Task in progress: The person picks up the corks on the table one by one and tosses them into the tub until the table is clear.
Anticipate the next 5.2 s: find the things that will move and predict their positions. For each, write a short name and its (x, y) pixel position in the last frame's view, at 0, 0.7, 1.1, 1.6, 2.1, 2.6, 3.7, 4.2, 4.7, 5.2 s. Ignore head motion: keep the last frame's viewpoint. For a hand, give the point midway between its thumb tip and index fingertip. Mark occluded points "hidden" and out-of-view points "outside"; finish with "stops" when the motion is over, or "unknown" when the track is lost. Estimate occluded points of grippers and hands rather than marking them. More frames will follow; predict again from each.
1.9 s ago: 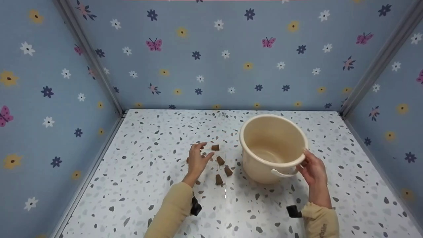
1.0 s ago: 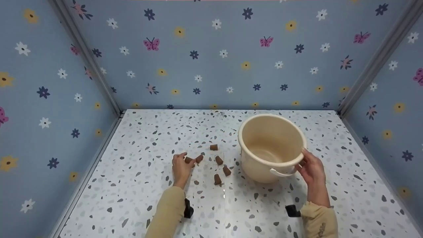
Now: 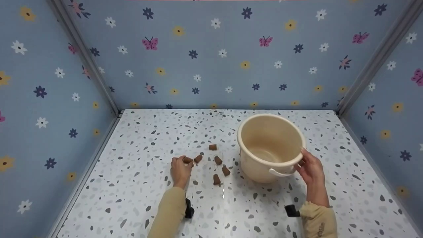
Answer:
small brown cork: (188, 160) (187, 159) (190, 155) (197, 151) (211, 144) (232, 137) hidden (276, 160) stops
left hand: (187, 158) (186, 158) (189, 154) (197, 149) (210, 142) (231, 135) (258, 135) (247, 133) (230, 136) (214, 141)

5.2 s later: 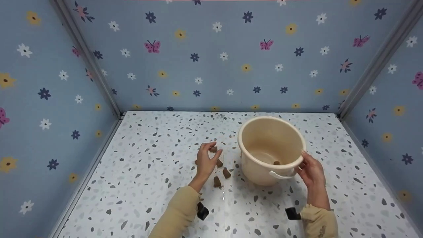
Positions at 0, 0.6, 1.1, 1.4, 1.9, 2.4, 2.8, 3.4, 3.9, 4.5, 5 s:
small brown cork: (196, 162) (196, 162) (196, 162) (196, 162) (196, 162) (199, 160) (200, 160) (200, 158) (204, 152) (215, 148) (227, 145)
left hand: (214, 143) (205, 150) (198, 152) (195, 154) (194, 157) (194, 158) (193, 159) (194, 158) (198, 151) (210, 146) (222, 143)

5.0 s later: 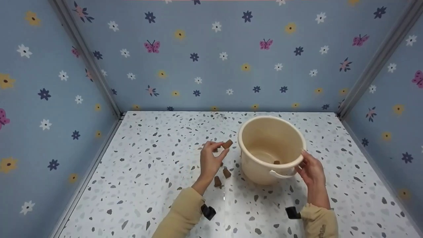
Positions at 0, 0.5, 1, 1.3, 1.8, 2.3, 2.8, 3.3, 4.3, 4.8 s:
small brown cork: (227, 144) (241, 141) (252, 138) (256, 139) (259, 157) stops
left hand: (222, 143) (235, 139) (246, 137) (251, 137) (246, 134) (236, 136) (229, 142) (222, 151) (214, 175) (214, 177)

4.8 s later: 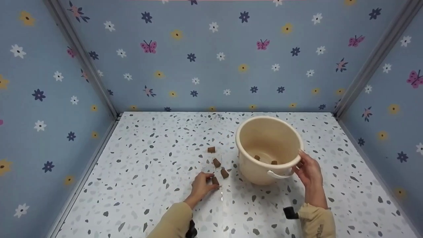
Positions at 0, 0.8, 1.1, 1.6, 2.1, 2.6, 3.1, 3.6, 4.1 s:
small brown cork: (215, 180) (215, 179) (217, 177) (222, 173) (228, 169) (239, 162) (250, 151) (256, 144) hidden
left hand: (212, 178) (212, 177) (214, 175) (218, 170) (226, 165) (237, 159) (246, 149) (253, 143) (250, 135)

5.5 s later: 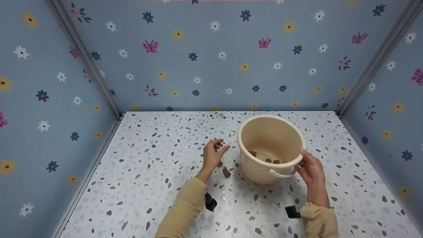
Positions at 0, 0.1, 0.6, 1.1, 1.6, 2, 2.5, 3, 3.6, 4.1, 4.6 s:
small brown cork: (220, 163) (220, 163) (220, 163) (220, 163) (218, 161) (218, 161) (216, 160) (216, 153) (221, 146) (232, 140) (249, 138)
left hand: (222, 140) (220, 142) (214, 153) (215, 157) (214, 157) (215, 158) (213, 157) (213, 150) (218, 143) (228, 137) (245, 135)

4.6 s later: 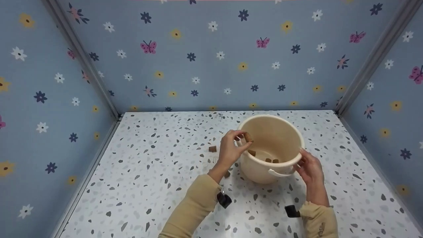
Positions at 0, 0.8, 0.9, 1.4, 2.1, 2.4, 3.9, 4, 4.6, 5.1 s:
small brown cork: (248, 138) (263, 155) stops
left hand: (244, 135) (252, 132) (251, 132) (243, 131) (228, 137) (223, 144) (223, 168) stops

